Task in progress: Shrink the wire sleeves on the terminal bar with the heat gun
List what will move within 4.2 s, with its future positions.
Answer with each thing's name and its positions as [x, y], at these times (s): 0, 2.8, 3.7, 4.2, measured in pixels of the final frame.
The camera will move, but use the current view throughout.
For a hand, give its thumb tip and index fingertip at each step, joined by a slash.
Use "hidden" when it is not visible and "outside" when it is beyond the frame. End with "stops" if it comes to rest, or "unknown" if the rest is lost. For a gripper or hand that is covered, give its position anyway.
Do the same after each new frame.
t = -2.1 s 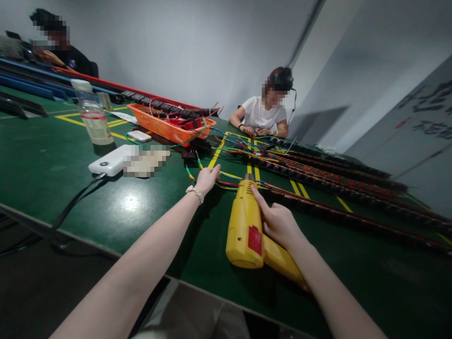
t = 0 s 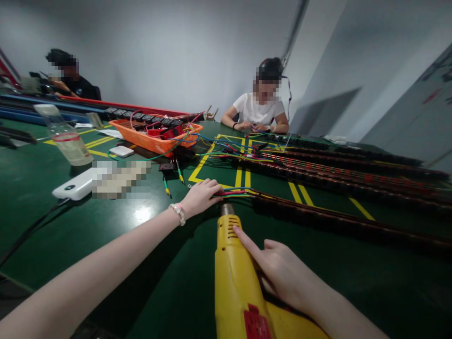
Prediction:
yellow heat gun: [242, 292] hidden [251, 295] [251, 295]
black terminal bar with colored wires: [343, 189] [323, 185] [359, 204] [365, 224]
black terminal bar with colored wires: [346, 219] [328, 199] stops
left hand: [223, 199]/[222, 194] [231, 177]/[229, 173] [253, 183]/[246, 161] [238, 188]/[233, 170]

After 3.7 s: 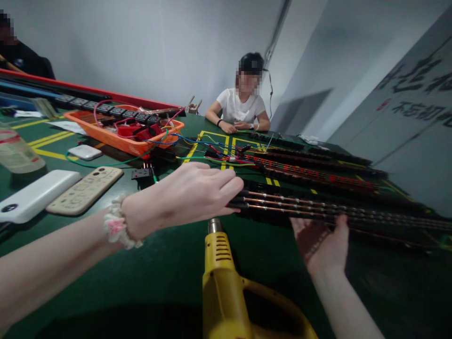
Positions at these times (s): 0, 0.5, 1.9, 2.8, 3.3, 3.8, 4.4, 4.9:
yellow heat gun: [230, 301] [230, 301] [230, 301] [230, 301] [230, 301] [236, 317] [214, 295] [211, 290]
black terminal bar with colored wires: [325, 213] [328, 232] [321, 250] [299, 220] [277, 216] [296, 229] [290, 238] [291, 247]
left hand: [233, 211]/[226, 185] [218, 218]/[213, 199] unknown
right hand: [334, 215]/[312, 208] [350, 234]/[336, 225] [334, 264]/[325, 243] [276, 213]/[262, 217] [259, 311]/[252, 274] outside/[250, 297] outside/[223, 266] outside/[221, 266]

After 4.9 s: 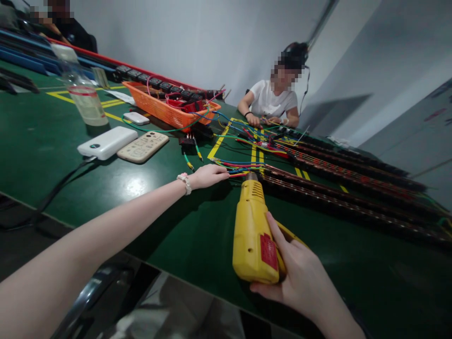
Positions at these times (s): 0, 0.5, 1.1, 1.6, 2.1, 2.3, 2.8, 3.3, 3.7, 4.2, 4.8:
yellow heat gun: [256, 235] [257, 238] [256, 239] [260, 235] [262, 239] [264, 237] [256, 233] [243, 234] [247, 233] [269, 233] [252, 231]
black terminal bar with colored wires: [343, 207] [352, 209] [351, 208] [353, 211] [348, 211] [346, 211] [342, 209] [343, 209] [342, 208] [343, 209] [349, 210]
left hand: [231, 175]/[224, 181] [230, 173]/[222, 181] [230, 173]/[221, 181] [229, 174]/[222, 181] [225, 175]/[217, 180] [221, 174]/[215, 179] [223, 169]/[213, 176] [225, 167]/[219, 180] stops
right hand: [253, 283]/[272, 215] [254, 280]/[271, 215] [265, 275]/[270, 219] [267, 218]/[259, 210] [259, 227]/[256, 209] [262, 223]/[259, 210] [258, 217]/[253, 213] [247, 217]/[245, 214] [253, 217]/[250, 214] [273, 219]/[269, 218] [258, 217]/[255, 214]

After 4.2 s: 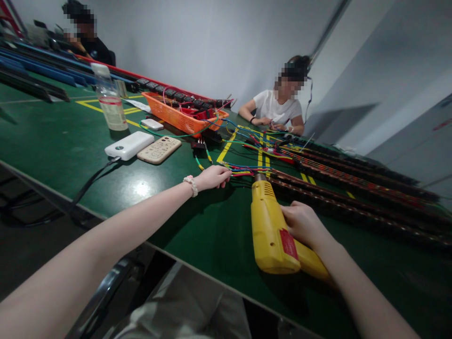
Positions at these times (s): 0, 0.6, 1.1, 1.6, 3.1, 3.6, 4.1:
yellow heat gun: [275, 234] [259, 231] [247, 233] [263, 232] [272, 234] [270, 233] [274, 226]
right hand: [280, 219]/[276, 219] [265, 216]/[262, 214] [254, 217]/[252, 214] [269, 217]/[267, 217] [277, 219]/[274, 220] stops

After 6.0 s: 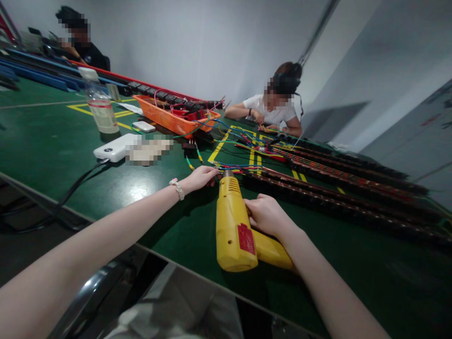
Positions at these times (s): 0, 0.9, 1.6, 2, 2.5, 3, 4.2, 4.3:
yellow heat gun: [237, 228] [255, 222] [251, 223] [239, 224] [231, 218] [254, 219] [261, 219] [261, 219]
right hand: [246, 215]/[246, 213] [265, 212]/[261, 213] [256, 208]/[251, 205] [245, 209]/[243, 206] [242, 205]/[241, 204] [261, 207]/[259, 207] [269, 208]/[268, 210] [269, 208]/[268, 210]

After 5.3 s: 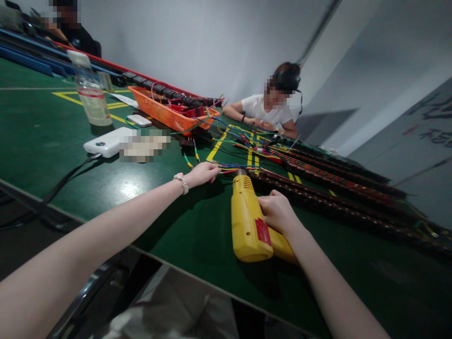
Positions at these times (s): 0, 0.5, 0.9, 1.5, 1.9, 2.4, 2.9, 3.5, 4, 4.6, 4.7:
yellow heat gun: [251, 221] [236, 226] [237, 225] [258, 222] [259, 223] [255, 223] [235, 224] [247, 221] [259, 221] [246, 225] [246, 228]
right hand: [258, 211]/[256, 211] [244, 213]/[243, 210] [247, 212]/[243, 210] [263, 211]/[259, 208] [266, 211]/[260, 211] [260, 210]/[258, 209] [243, 210]/[242, 209] [257, 210]/[253, 209] [266, 210]/[261, 210] [251, 213]/[249, 211] [250, 214]/[247, 212]

